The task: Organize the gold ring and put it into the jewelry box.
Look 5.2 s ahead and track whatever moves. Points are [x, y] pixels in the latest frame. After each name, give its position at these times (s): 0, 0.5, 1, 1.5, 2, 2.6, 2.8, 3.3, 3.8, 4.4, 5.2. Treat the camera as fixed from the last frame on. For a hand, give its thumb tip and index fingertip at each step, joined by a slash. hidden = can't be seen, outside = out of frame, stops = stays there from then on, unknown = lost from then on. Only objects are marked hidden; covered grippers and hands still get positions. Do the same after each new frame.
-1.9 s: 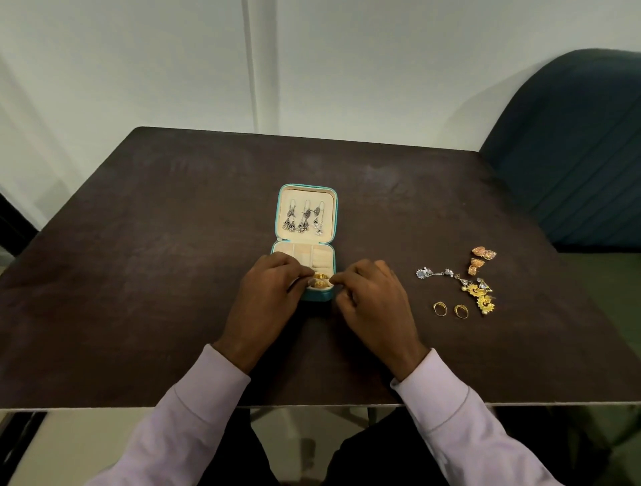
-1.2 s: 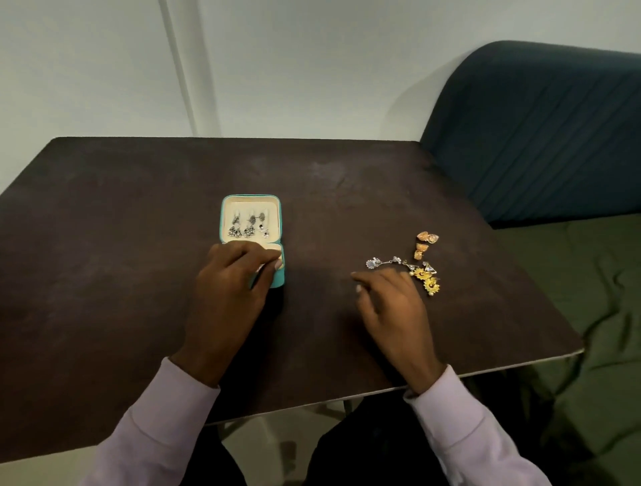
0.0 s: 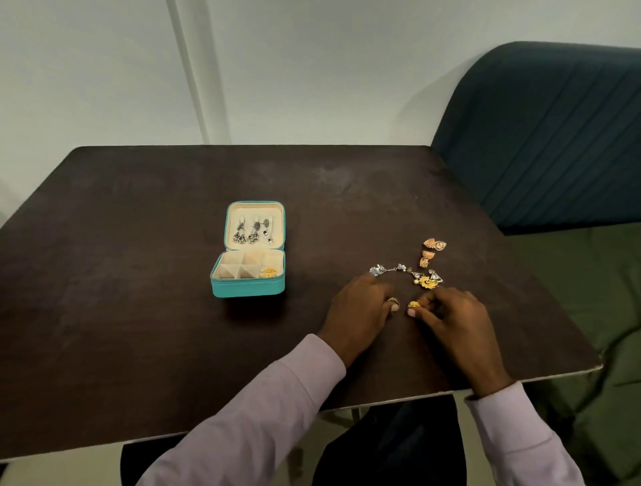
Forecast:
gold ring: [393, 303] [392, 297] [326, 258] [259, 217] [269, 242] hidden hidden hidden hidden [264, 247] [262, 245]
gold ring: [414, 306] [412, 295] [362, 270] [305, 249] [290, 245] [281, 263] [279, 269] [268, 272] [271, 277] stops
left hand: [395, 296]/[391, 285] [390, 286]/[396, 285] [307, 227]/[316, 213] [254, 221]/[261, 207] [266, 243]/[273, 227] [264, 259]/[276, 255] [258, 252]/[268, 241] [256, 253]/[264, 242] [253, 251]/[261, 241] [263, 251]/[264, 247] [263, 249]/[265, 245]
right hand: [409, 311]/[416, 310] [405, 305]/[413, 306] [355, 280]/[368, 283] [301, 260]/[309, 258] [288, 257]/[296, 252] [280, 272]/[287, 269] [277, 277]/[283, 272] [271, 275]/[277, 262] [271, 257]/[267, 249] [266, 241]/[266, 240] [266, 240]/[261, 234]

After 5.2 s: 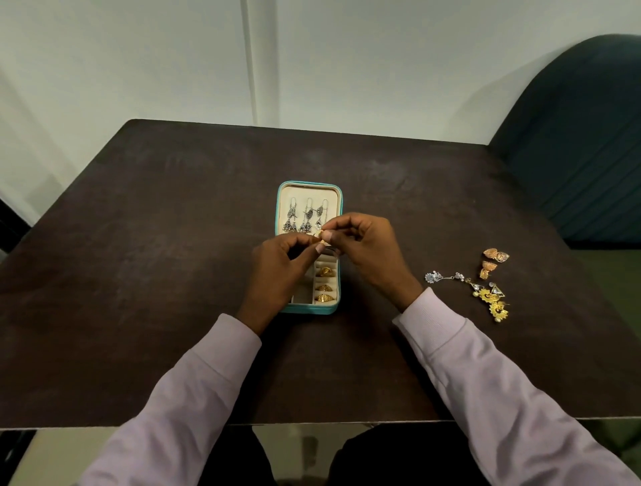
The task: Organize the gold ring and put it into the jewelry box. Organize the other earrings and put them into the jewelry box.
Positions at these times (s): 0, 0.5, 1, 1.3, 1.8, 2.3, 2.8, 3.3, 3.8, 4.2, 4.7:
gold ring: [322, 240] [333, 245] [333, 245] [332, 246] [332, 247] [324, 256] [323, 257] [324, 259] [329, 251] stops
left hand: [321, 243]/[323, 239] [331, 272]/[332, 258] [330, 271]/[338, 260] [328, 271]/[335, 254] [314, 257]/[324, 253] [301, 255]/[310, 249] [306, 261]/[313, 245] [310, 262]/[318, 249] [308, 263]/[316, 247] [303, 256]/[312, 243] [307, 254]/[315, 241]
right hand: [325, 234]/[321, 227] [335, 236]/[336, 231] [334, 239]/[335, 233] [333, 240]/[334, 235] [334, 240]/[334, 234] [327, 247]/[321, 239] [328, 249]/[325, 244] [338, 263]/[328, 252] [408, 267]/[396, 255] [445, 277]/[441, 274] [451, 268]/[445, 271]

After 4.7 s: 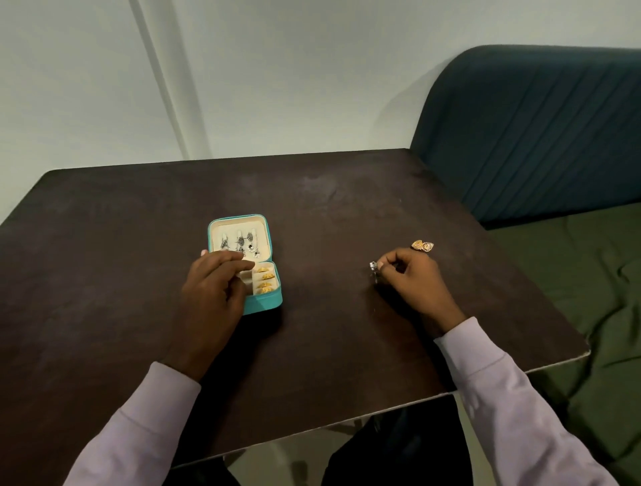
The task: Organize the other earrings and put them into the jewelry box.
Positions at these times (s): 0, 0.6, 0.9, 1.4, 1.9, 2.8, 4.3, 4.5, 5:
silver dangling chain earring: [375, 271] [352, 263] [327, 249] [275, 227] [231, 242] [220, 276] [226, 281] stops
left hand: [240, 279]/[247, 265] [317, 256]/[316, 231] [345, 264]/[346, 249] [265, 241]/[267, 236] [237, 260]/[230, 253] [228, 280]/[223, 276] [215, 268]/[215, 273] [219, 262]/[216, 266] [333, 251]/[328, 249]
right hand: [382, 266]/[377, 270] [358, 247]/[352, 251] [335, 232]/[329, 239] [297, 213]/[288, 215] [239, 223]/[234, 236] [225, 263]/[234, 271] [240, 267]/[243, 271] [254, 257]/[256, 251] [427, 292]/[436, 287]

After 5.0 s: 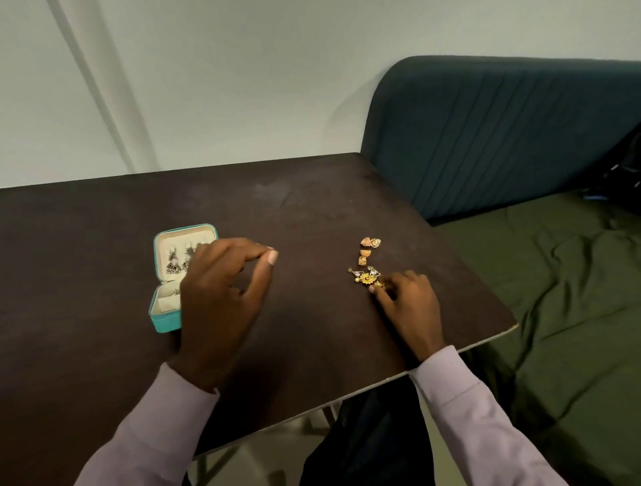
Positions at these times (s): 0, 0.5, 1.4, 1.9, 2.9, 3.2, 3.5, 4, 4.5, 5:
gold earring with green beads: [379, 286] [383, 276] [330, 288] [303, 279] [275, 264] [275, 271] [293, 296] [298, 291] stops
triangular silver earring: [357, 274] [357, 274] [357, 274] [356, 274] [325, 241] [321, 261] [318, 264] [328, 303] stops
left hand: [267, 252]/[266, 250] [332, 279]/[334, 273] [327, 288]/[331, 278] [303, 275]/[304, 255] [273, 257]/[276, 237] [273, 263]/[277, 246] [293, 290]/[297, 276] [298, 285]/[303, 273] stops
right hand: [374, 285]/[383, 280] [385, 277]/[381, 273] [331, 295]/[325, 295] [358, 270]/[357, 258] [329, 240]/[319, 223] [322, 255]/[315, 246] [322, 258]/[313, 246] [333, 286]/[327, 284] [362, 287]/[359, 275] [367, 265]/[361, 269]

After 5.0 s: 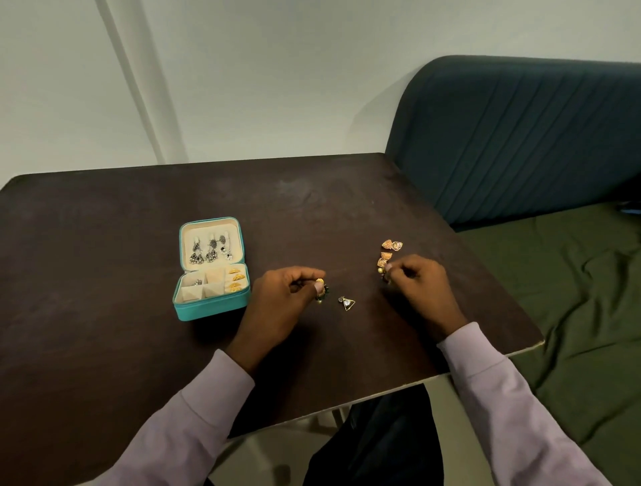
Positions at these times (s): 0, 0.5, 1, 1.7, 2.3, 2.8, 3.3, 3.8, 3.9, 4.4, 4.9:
gold earring with green beads: [320, 289] [335, 296] [326, 290] [310, 285] [295, 286] [276, 270] [201, 264] [193, 294] [191, 298] [195, 319] hidden
gold earring with green beads: [385, 275] [354, 280] [339, 282] [319, 274] [307, 273] [298, 255] [240, 252] [214, 277] [215, 282] [216, 294] [208, 304]
left hand: [320, 280]/[325, 269] [333, 285]/[343, 280] [328, 280]/[332, 283] [314, 270]/[318, 275] [301, 270]/[307, 275] [271, 257]/[285, 250] [198, 254]/[209, 250] [192, 282]/[203, 281] [191, 285]/[202, 284] [195, 304]/[202, 297] [196, 306]/[200, 301]
right hand: [387, 267]/[381, 272] [354, 263]/[348, 279] [319, 261]/[333, 273] [319, 262]/[309, 254] [306, 265]/[300, 260] [303, 244]/[289, 232] [246, 241]/[231, 234] [218, 267]/[209, 263] [219, 271]/[209, 268] [220, 284]/[211, 279] [213, 294]/[205, 290]

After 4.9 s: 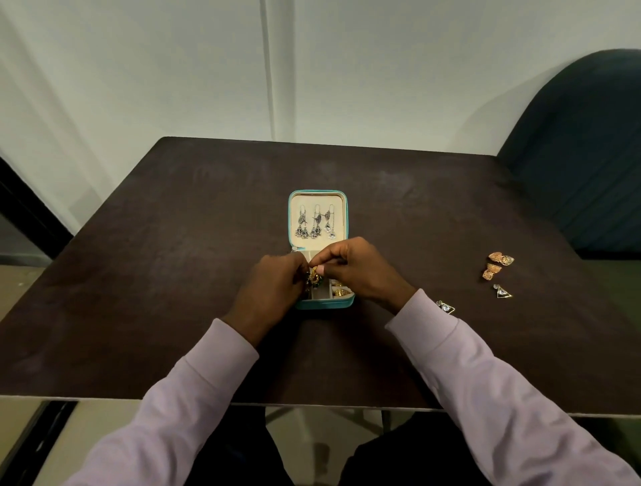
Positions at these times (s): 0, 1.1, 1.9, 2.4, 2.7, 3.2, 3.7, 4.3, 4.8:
gold earring with green beads: [314, 277] [318, 280] [306, 283] [302, 285] stops
left hand: [303, 276]/[306, 272] [301, 267]/[294, 255] [289, 268]/[286, 263] [289, 268]/[286, 265] [288, 268]/[286, 265] [284, 251]/[281, 250] [379, 243]/[377, 240] [436, 295]/[438, 295] [447, 296]/[448, 316]
right hand: [319, 268]/[312, 264] [322, 270]/[315, 264] [310, 272]/[304, 270] [301, 273]/[291, 270] [304, 272]/[300, 270] [329, 258]/[325, 258] [462, 300]/[457, 292] [444, 306]/[445, 308] [449, 306]/[446, 302]

